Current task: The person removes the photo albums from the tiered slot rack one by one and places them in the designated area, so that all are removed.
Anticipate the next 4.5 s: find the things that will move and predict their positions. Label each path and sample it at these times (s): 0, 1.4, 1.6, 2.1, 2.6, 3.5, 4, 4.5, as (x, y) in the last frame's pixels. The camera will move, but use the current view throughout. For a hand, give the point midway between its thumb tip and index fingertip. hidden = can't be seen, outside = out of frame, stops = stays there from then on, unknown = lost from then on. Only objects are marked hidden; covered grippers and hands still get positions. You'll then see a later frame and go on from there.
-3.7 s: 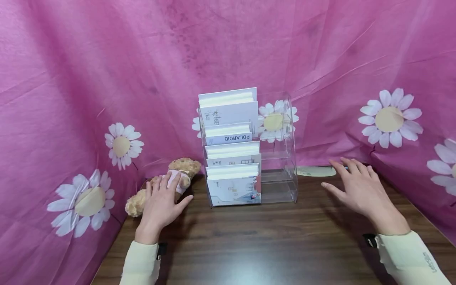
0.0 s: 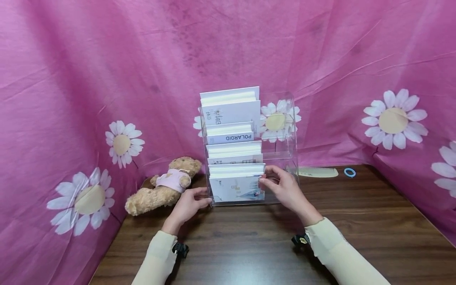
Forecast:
white photo album with blue and pink illustration: (237, 185) (261, 182) (270, 185) (297, 184) (329, 187) (343, 200) stops
right hand: (266, 178) (293, 173) (304, 174) (335, 174) (369, 180) (383, 195) (382, 194) (378, 188)

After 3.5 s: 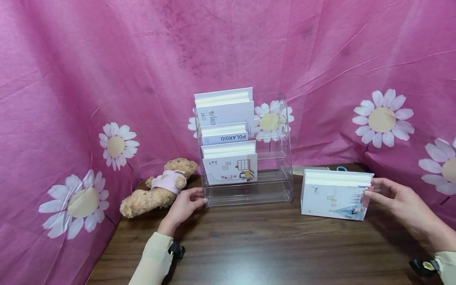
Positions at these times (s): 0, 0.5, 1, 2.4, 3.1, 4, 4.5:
white photo album with blue and pink illustration: (336, 197) (335, 197) (333, 196) (327, 196) stops
right hand: (373, 192) (373, 191) (369, 185) (359, 184) (355, 183) (352, 185) (350, 184)

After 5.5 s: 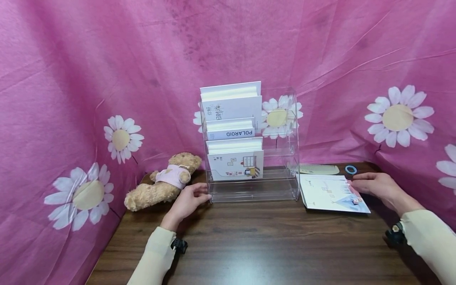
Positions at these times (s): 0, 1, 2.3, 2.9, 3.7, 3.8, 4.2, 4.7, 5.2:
right hand: (361, 182) (350, 172) (319, 158) (307, 154) (282, 150) (279, 149) (269, 148) (266, 150) (266, 151)

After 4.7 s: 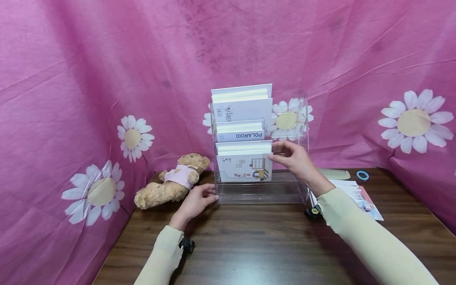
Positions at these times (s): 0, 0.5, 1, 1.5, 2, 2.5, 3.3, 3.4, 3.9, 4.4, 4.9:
white photo album with yellow room illustration: (244, 164) (245, 164) (245, 164) (245, 162) (246, 161) (249, 160) (252, 162) (250, 164) (249, 171) (249, 181) (249, 196)
right hand: (276, 152) (275, 154) (276, 153) (276, 151) (278, 150) (280, 148) (284, 149) (284, 151) (284, 157) (284, 166) (283, 182)

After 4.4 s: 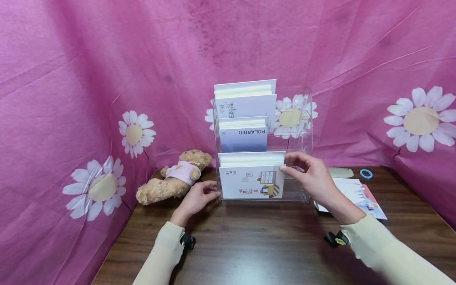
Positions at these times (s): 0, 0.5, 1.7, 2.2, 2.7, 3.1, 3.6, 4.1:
white photo album with yellow room illustration: (252, 178) (251, 194) (249, 223) (250, 228) (247, 230) (246, 230) (245, 230) (243, 232)
right hand: (287, 164) (287, 180) (282, 209) (282, 214) (279, 211) (278, 209) (276, 208) (274, 211)

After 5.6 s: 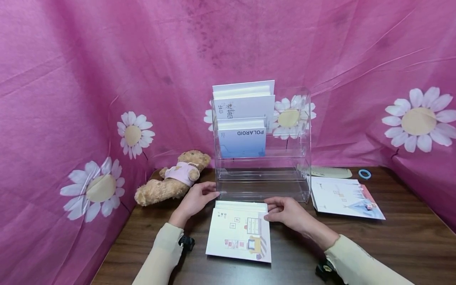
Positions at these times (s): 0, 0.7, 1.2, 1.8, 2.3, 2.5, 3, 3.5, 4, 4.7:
right hand: (269, 213) (269, 214) (269, 214) (269, 214) (269, 215) (269, 214) (273, 192) (278, 160) (277, 148) (277, 133)

